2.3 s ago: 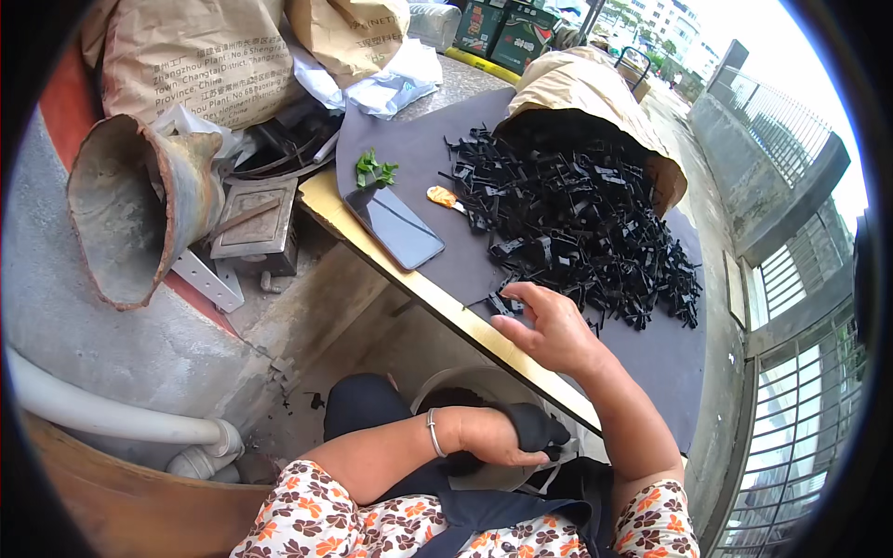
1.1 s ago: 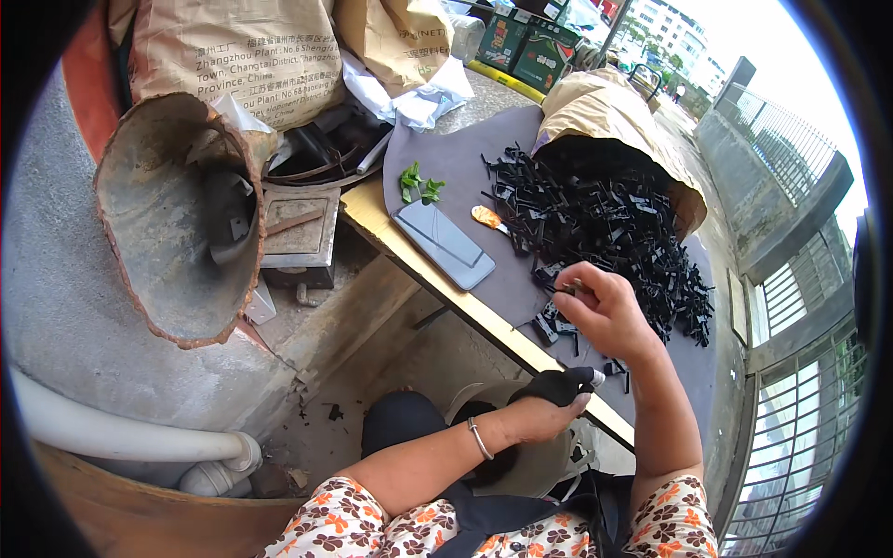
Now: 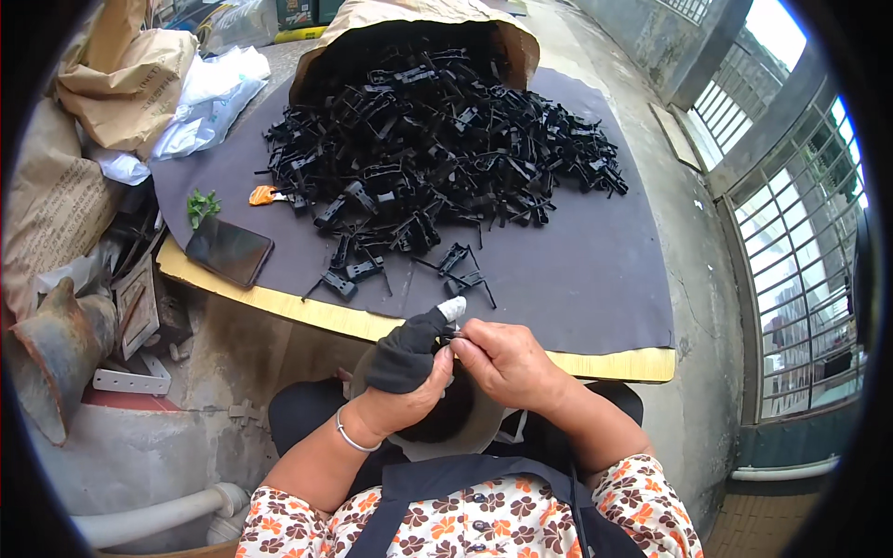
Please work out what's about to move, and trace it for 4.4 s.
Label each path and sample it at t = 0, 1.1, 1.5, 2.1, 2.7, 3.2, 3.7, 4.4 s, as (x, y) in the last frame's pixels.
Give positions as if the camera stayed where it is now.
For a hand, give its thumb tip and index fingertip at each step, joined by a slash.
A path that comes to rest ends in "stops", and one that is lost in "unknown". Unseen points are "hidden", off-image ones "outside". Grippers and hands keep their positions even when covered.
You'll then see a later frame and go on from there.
black plastic clip: (466, 282) (466, 282) (466, 282) (466, 282) (457, 300) (466, 308) (443, 329) (445, 342)
small metal trimming blade: (456, 332) (475, 346) (463, 344) (495, 309) (484, 329) (459, 349) (455, 365) hidden
left hand: (445, 350)/(451, 313) (439, 342)/(441, 304) (443, 354)/(449, 332) (436, 361)/(450, 338) (444, 329)/(440, 290) (422, 320)/(424, 285) (440, 337)/(444, 304) (443, 347)/(451, 312)
right hand: (457, 344)/(469, 346) (464, 351)/(461, 335) (454, 351)/(468, 347) (480, 319)/(498, 314) (471, 332)/(475, 339) (472, 348)/(467, 337) (443, 362)/(455, 355) (452, 345)/(469, 351)

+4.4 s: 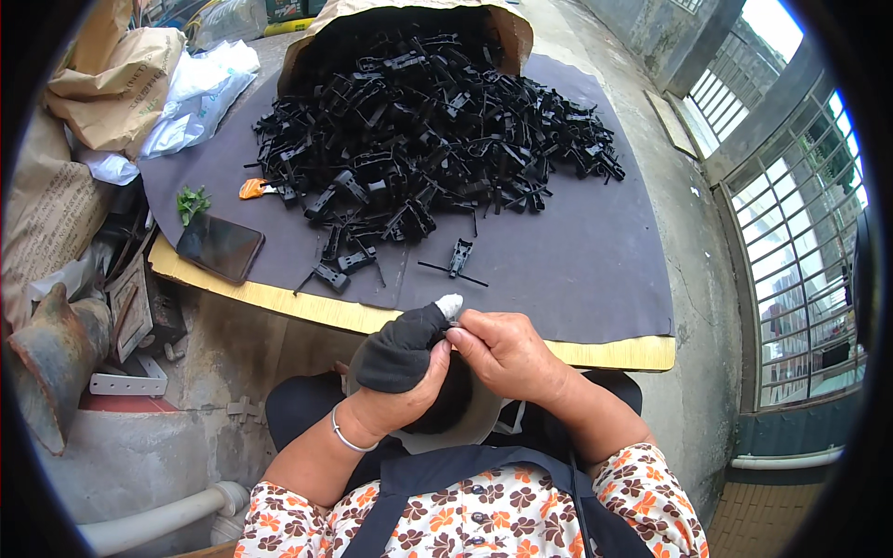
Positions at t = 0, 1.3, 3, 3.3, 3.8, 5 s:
black plastic clip: (459, 257) (459, 257) hidden (444, 336) (440, 331) hidden
small metal trimming blade: hidden (454, 334) hidden hidden (482, 346) hidden
left hand: (441, 337)/(448, 301) (440, 349)/(450, 328) (441, 345)/(449, 311) (443, 341)/(444, 305) (440, 345)/(444, 304) (470, 401)/(479, 383)
right hand: (450, 335)/(468, 341) (450, 345)/(467, 346) (448, 336)/(459, 340) (450, 340)/(462, 341) (460, 346)/(461, 330) (333, 291)/(346, 257)

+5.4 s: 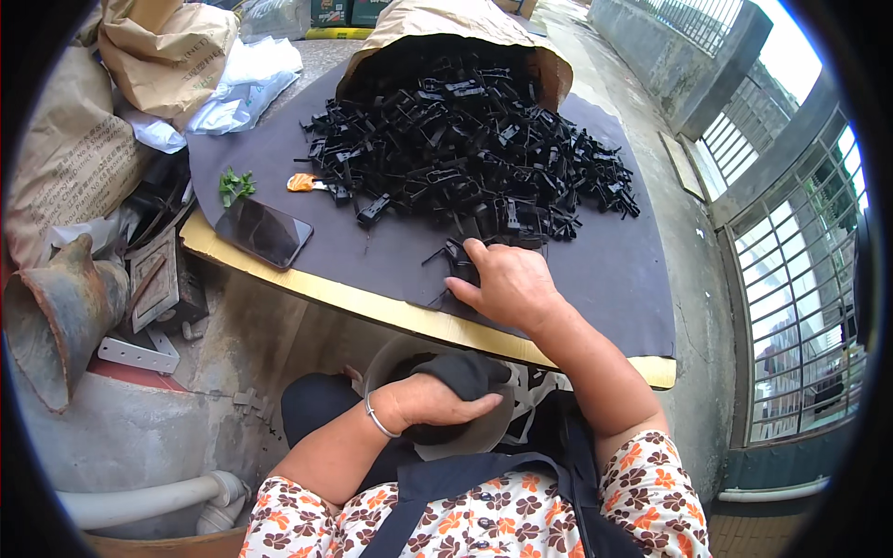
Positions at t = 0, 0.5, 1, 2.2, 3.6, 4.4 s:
black plastic clip: hidden (521, 315) (540, 305) (512, 331) hidden (516, 329)
small metal trimming blade: hidden (550, 311) (556, 301) (537, 329) hidden hidden
left hand: (497, 398)/(507, 382) (464, 281)/(475, 268) (484, 298)/(496, 292) (513, 317)/(517, 307) (508, 343)/(527, 310) (515, 334)/(522, 311)
right hand: (457, 282)/(480, 255) (537, 314)/(545, 298) (541, 317)/(545, 308) (522, 352)/(526, 312) (511, 332)/(516, 340) (525, 333)/(529, 331)

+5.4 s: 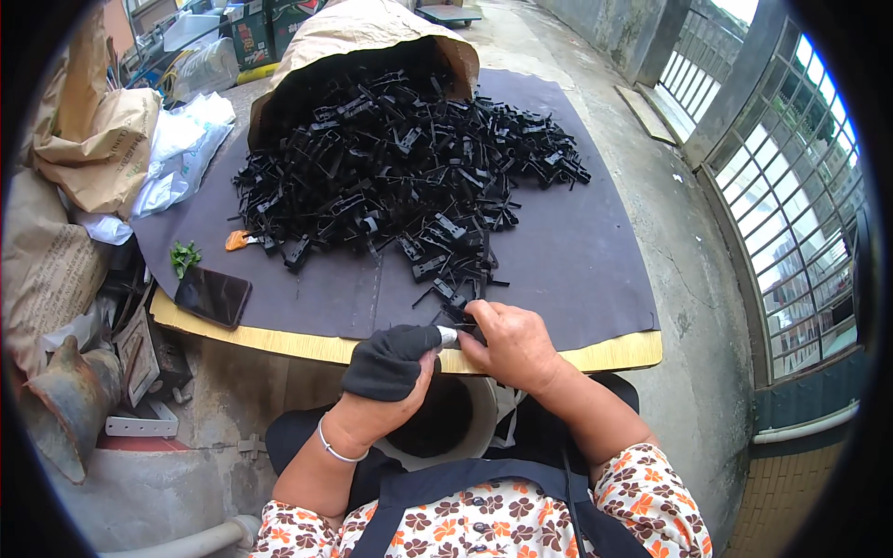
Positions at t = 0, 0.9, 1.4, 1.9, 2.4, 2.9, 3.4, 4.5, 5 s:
black plastic clip: (472, 321) (447, 337) (452, 339) (446, 335) (439, 331) (438, 349) hidden hidden hidden
black plastic clip: hidden (480, 294) (480, 294) (480, 294) (480, 294) (480, 294) (483, 292) (447, 364) (457, 348)
small metal trimming blade: hidden (470, 328) (473, 335) (475, 337) (477, 340) hidden hidden (466, 384) (472, 341)
left hand: (432, 352)/(440, 338) (446, 346)/(452, 316) (456, 353)/(458, 318) (442, 348)/(449, 318) (437, 345)/(440, 311) (444, 355)/(448, 333) (440, 360)/(448, 346) (447, 340)/(448, 313) (469, 376)/(477, 339)
right hand: (463, 337)/(476, 316) (452, 357)/(462, 331) (459, 341)/(476, 344) (451, 343)/(461, 351) (465, 344)/(466, 334) (449, 351)/(457, 356) (478, 310)/(496, 297) (450, 379)/(461, 360) (450, 364)/(474, 342)

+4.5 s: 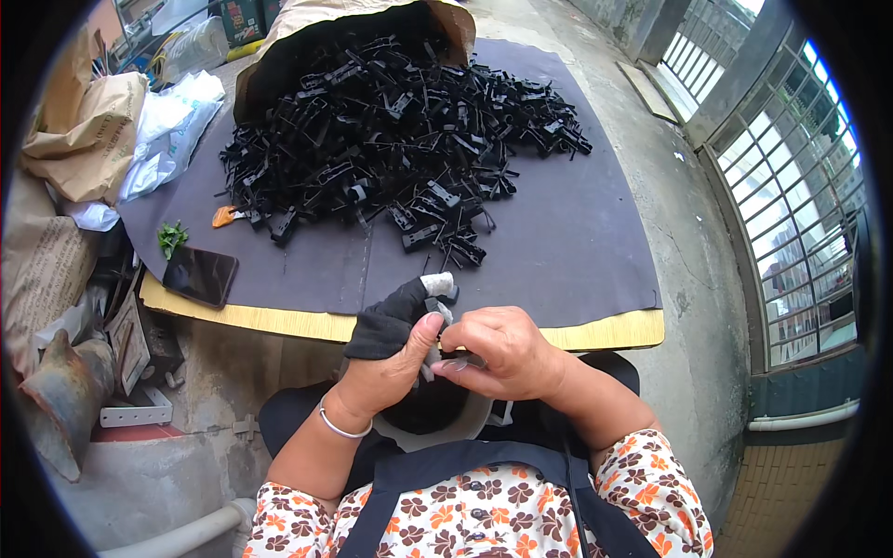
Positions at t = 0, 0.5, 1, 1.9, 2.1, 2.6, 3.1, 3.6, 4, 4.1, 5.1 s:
black plastic clip: (440, 342) (450, 324) (442, 326) (436, 322) (434, 325) (430, 305) (432, 322) hidden hidden hidden hidden
black plastic clip: (449, 292) (449, 292) (449, 292) (449, 292) (449, 292) (449, 292) (449, 292) (439, 292) (440, 313) (438, 341) (437, 328)
small metal trimming blade: (460, 363) (467, 316) (473, 320) hidden hidden (473, 324) (449, 324) (462, 321) (472, 319) hidden hidden
left hand: (440, 315)/(442, 286) (464, 353)/(473, 314) (454, 336)/(459, 304) (438, 340)/(444, 296) (435, 335)/(446, 287) (426, 318)/(426, 276) (439, 343)/(446, 316) (425, 346)/(429, 330) (398, 296)/(416, 279) (426, 313)/(451, 299) (444, 334)/(445, 294)
right hand: (444, 356)/(455, 337) (443, 341)/(469, 317) (456, 326)/(469, 324) (436, 330)/(450, 336) (441, 329)/(456, 337) (461, 326)/(458, 312) (449, 332)/(463, 332) (453, 313)/(463, 294) (465, 317)/(452, 287) (465, 329)/(445, 300) (449, 323)/(461, 329)

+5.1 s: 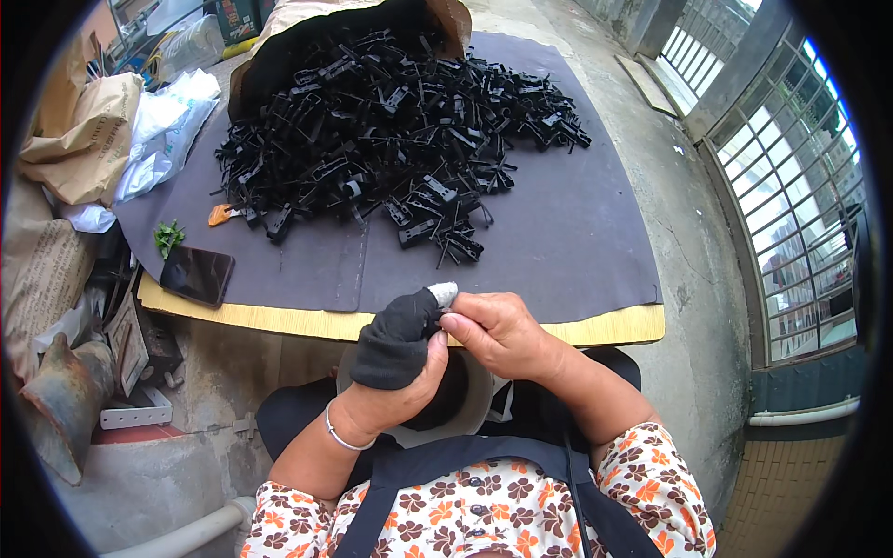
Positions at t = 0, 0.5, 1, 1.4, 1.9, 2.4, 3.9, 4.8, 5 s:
black plastic clip: (434, 325) (427, 304) (428, 324) hidden hidden hidden hidden hidden hidden
black plastic clip: (463, 247) (463, 247) (463, 247) (467, 249) (443, 311) (435, 312) (429, 317) hidden hidden
black plastic clip: hidden hidden hidden hidden (452, 244) (452, 244) (452, 244) (452, 296) (441, 306)
small metal trimming blade: hidden (469, 311) (469, 308) (469, 306) (468, 303) (461, 309) (446, 319) (463, 303) (467, 299)
left hand: (441, 331)/(441, 291) (427, 316)/(427, 278) (436, 332)/(440, 309) (431, 349)/(441, 332) (440, 328)/(443, 284) (437, 329)/(445, 292) (435, 331)/(442, 312) (427, 316)/(438, 278) (440, 326)/(443, 279)
right hand: (446, 320)/(458, 325) (457, 321)/(458, 308) (442, 330)/(450, 330) (473, 265)/(483, 243) (457, 334)/(459, 297) (446, 316)/(464, 316) (446, 329)/(455, 326) (468, 309)/(466, 280) (457, 333)/(452, 295)

